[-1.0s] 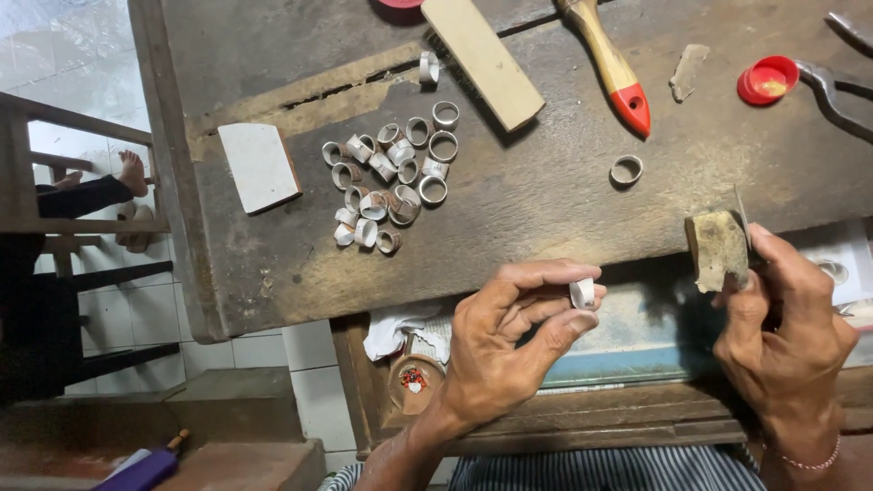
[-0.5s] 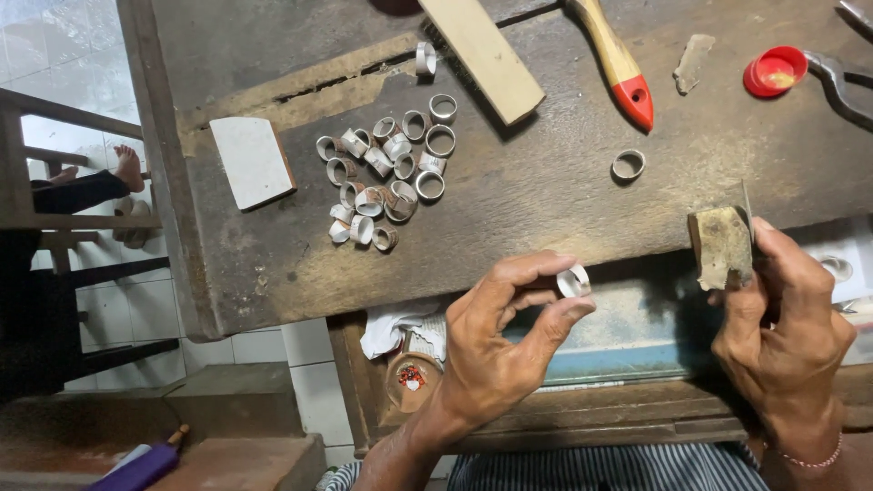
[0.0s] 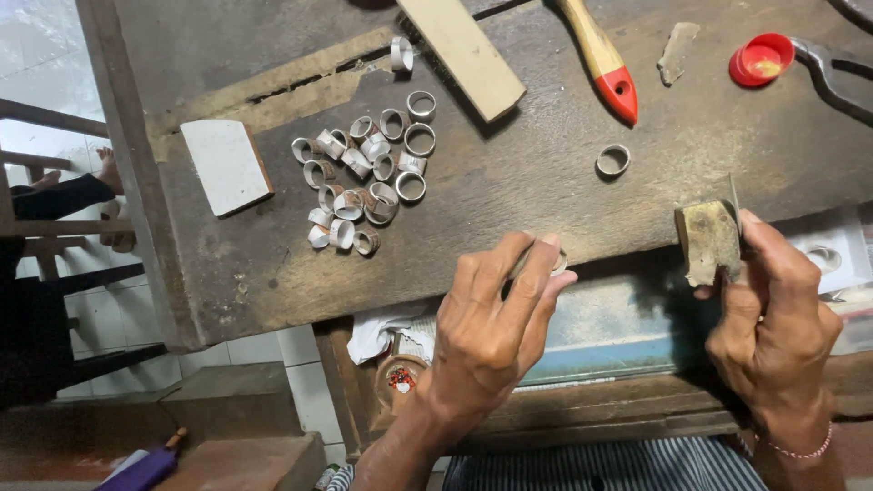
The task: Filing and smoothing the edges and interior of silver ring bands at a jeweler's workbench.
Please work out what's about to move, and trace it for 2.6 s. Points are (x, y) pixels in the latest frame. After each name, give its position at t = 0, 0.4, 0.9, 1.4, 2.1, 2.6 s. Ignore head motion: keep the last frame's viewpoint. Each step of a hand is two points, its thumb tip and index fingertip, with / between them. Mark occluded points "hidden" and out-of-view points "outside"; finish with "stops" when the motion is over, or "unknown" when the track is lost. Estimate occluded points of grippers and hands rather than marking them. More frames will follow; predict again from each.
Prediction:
thin metal file: (737, 213) (686, 268) (593, 267) (590, 275) (585, 264) (582, 258)
left hand: (573, 273)/(555, 245) (567, 272)/(549, 237) (563, 268)/(544, 234) (556, 264)/(546, 234) (564, 265)/(541, 234) (558, 264)/(550, 272)
right hand: (752, 264)/(754, 223) (706, 313)/(714, 278) (660, 316)/(617, 281) (649, 331)/(613, 284) (662, 315)/(604, 273) (667, 325)/(606, 277)

